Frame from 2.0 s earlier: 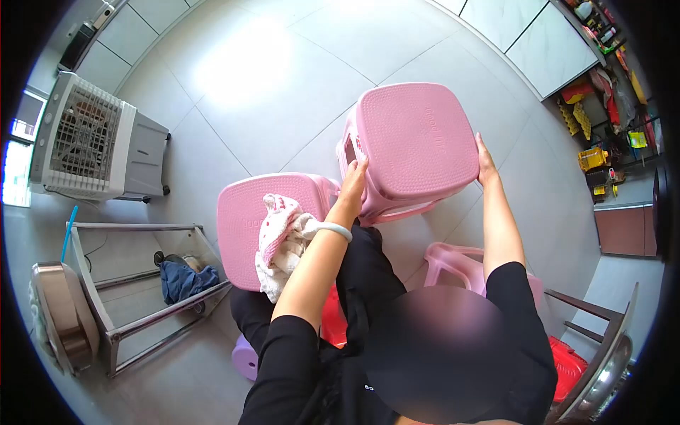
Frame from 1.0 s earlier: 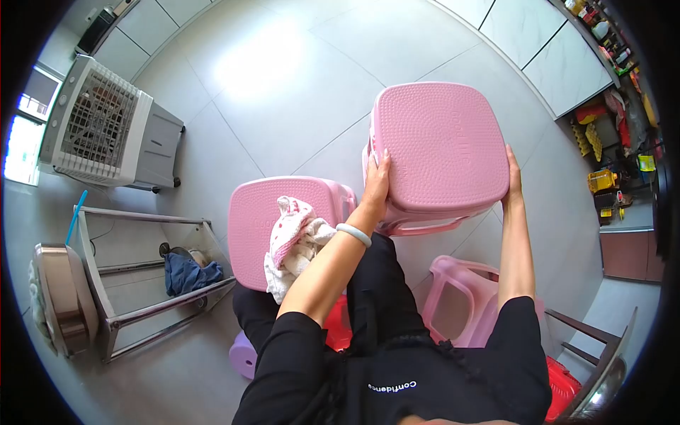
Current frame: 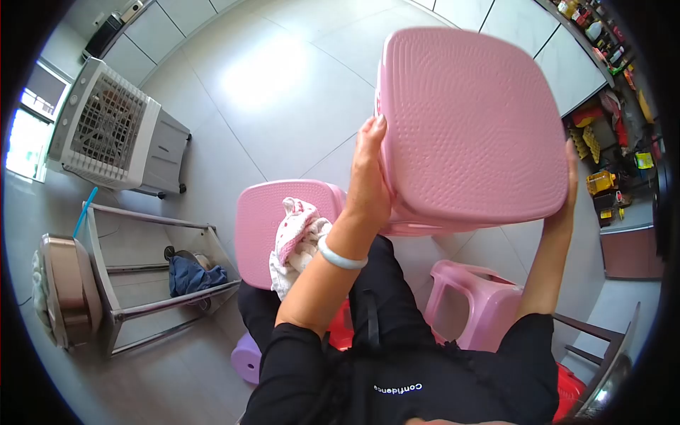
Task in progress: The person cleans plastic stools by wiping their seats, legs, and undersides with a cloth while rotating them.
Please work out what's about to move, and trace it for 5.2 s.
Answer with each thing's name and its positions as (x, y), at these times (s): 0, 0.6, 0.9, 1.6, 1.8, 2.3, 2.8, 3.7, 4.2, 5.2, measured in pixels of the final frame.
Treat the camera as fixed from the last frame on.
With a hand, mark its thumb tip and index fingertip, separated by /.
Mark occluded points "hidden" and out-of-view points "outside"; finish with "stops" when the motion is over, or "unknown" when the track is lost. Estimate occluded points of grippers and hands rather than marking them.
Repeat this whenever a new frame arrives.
pink plastic stool: (467, 130) outside (228, 297) (213, 216) (215, 230) (244, 252) (187, 277) (217, 243) (197, 294) (229, 270)
white and pink cloth: (296, 242) (296, 242) (296, 242) (319, 259) (333, 279) (461, 252) (231, 332) (186, 316) (108, 164) (276, 57)

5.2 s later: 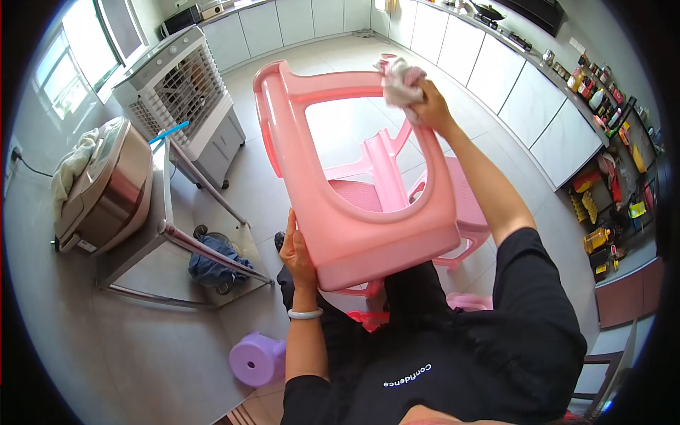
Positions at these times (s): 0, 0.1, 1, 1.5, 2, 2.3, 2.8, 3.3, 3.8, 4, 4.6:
pink plastic stool: (359, 186) (360, 186) (357, 175) (360, 182) (370, 172) (360, 176) (396, 179) (355, 180) (354, 185) (341, 186) (359, 176)
white and pink cloth: (403, 85) (413, 111) (362, 253) (451, 223) (439, 238) (417, 243) (482, 200) (451, 170) (277, 110) (266, 88) (377, 66)
left hand: (296, 230)/(292, 211) (296, 229)/(291, 211) (293, 237)/(298, 221) (289, 245)/(283, 226) (433, 215)/(407, 184) (391, 201)/(377, 217) (312, 223)/(331, 238) (294, 214)/(320, 214) (300, 217)/(319, 225) (295, 221)/(319, 224) (298, 225)/(309, 219)
right hand: (409, 102)/(411, 82) (425, 135)/(425, 112) (389, 296)/(381, 287) (450, 219)/(448, 206) (437, 232)/(436, 220) (416, 232)/(408, 225) (483, 198)/(475, 187) (435, 205)/(441, 177) (262, 154)/(256, 128) (253, 124)/(242, 96) (376, 67)/(378, 52)

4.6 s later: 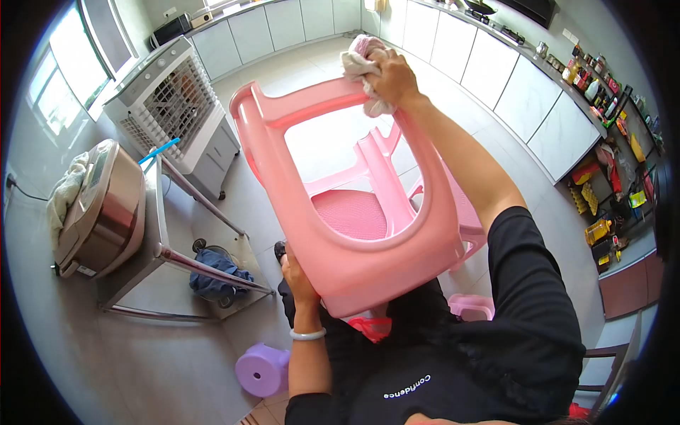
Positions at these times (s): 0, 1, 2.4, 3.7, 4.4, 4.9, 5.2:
pink plastic stool: (353, 191) (365, 191) (345, 201) (346, 192) (344, 190) (345, 200) (335, 208)
white and pink cloth: (367, 72) (372, 265) (388, 181) (447, 197) (435, 229) (379, 253) (361, 265)
left hand: (292, 245)/(304, 237) (315, 245)/(310, 228) (296, 271)/(285, 262) (277, 256)/(286, 240) (290, 278)/(306, 264) (267, 262)/(283, 241) (263, 249)/(286, 237)
right hand: (366, 74)/(368, 57) (369, 310)/(359, 296) (404, 176)/(407, 172) (451, 194)/(436, 187) (426, 250)/(428, 205) (360, 284)/(349, 243) (358, 294)/(335, 265)

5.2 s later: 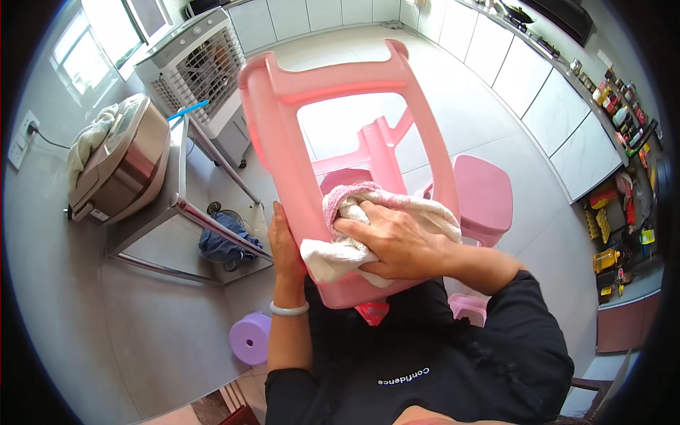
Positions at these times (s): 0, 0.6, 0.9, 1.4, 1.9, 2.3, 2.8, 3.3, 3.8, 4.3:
pink plastic stool: (351, 175) (357, 186) (361, 184) (367, 182) (372, 185) (370, 192) (367, 199) (371, 179) (375, 207) (389, 210)
white and pink cloth: (367, 228) (295, 74) (320, 70) (437, 136) (464, 127) (426, 215) (475, 188) (465, 161) (452, 213) (422, 182)
left hand: (276, 205)/(300, 197) (292, 198)/(313, 196) (283, 205)/(304, 205) (288, 207)/(307, 200) (281, 224)/(297, 215) (271, 242)/(293, 250) (269, 256)/(295, 253) (255, 239)/(275, 214) (287, 261)/(288, 245) (276, 175)/(254, 156)
right hand: (359, 258)/(342, 224) (268, 96)/(264, 80) (311, 90)/(301, 75) (434, 150)/(435, 127) (459, 120)/(453, 107) (425, 209)/(410, 196) (480, 182)/(465, 173) (501, 166)/(488, 139) (473, 218)/(465, 193) (431, 194)/(424, 168)

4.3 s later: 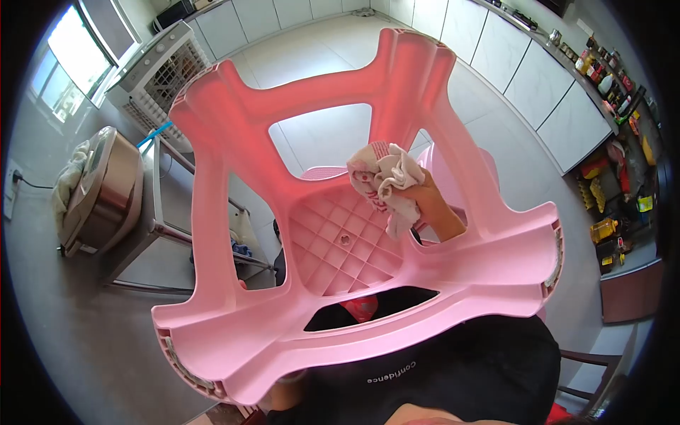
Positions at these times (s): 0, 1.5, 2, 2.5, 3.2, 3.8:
pink plastic stool: (345, 218) (327, 208) (338, 218) (336, 231) (336, 211) (340, 202)
white and pink cloth: (384, 181) (357, 80) (384, 182) (415, 291) (352, 106) (242, 97)
left hand: (225, 198)/(203, 182) (246, 211)/(223, 197) (248, 95)/(227, 87) (275, 184)/(256, 164) (214, 167)/(199, 131) (217, 174)/(209, 134)
right hand: (394, 193)/(385, 165) (358, 114)/(341, 96) (391, 192)/(382, 182) (411, 292)/(407, 271) (349, 116)/(367, 92) (241, 125)/(233, 94)

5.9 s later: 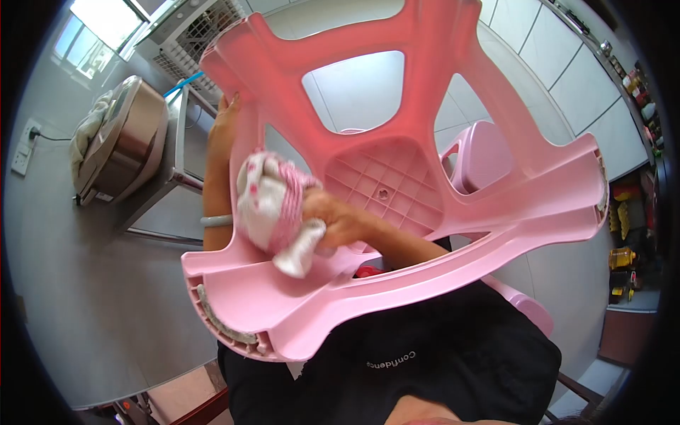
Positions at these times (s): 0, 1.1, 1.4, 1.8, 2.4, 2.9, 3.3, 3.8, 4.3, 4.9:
pink plastic stool: (377, 181) (381, 188) (384, 187) (389, 181) (388, 183) (387, 185) (383, 181) (390, 186) (401, 183) (397, 177)
white and pink cloth: (276, 210) (337, 186) (346, 217) (409, 89) (398, 146) (409, 172) (409, 199) (381, 222) (430, 229) (507, 150)
left hand: (237, 106)/(239, 89) (243, 102)/(245, 90) (242, 101)/(245, 90) (243, 101)/(246, 89) (244, 107)/(246, 90) (244, 106)/(247, 89) (241, 229)/(241, 219) (398, 287)/(399, 266) (430, 250)/(433, 232) (502, 166)/(496, 132)
right hand: (297, 244)/(287, 237) (325, 202)/(326, 186) (348, 246)/(342, 235) (399, 105)/(410, 82) (396, 146)/(410, 130) (415, 181)/(418, 176) (412, 212)/(415, 197) (380, 241)/(380, 228) (439, 259)/(434, 242) (508, 205)/(506, 191)

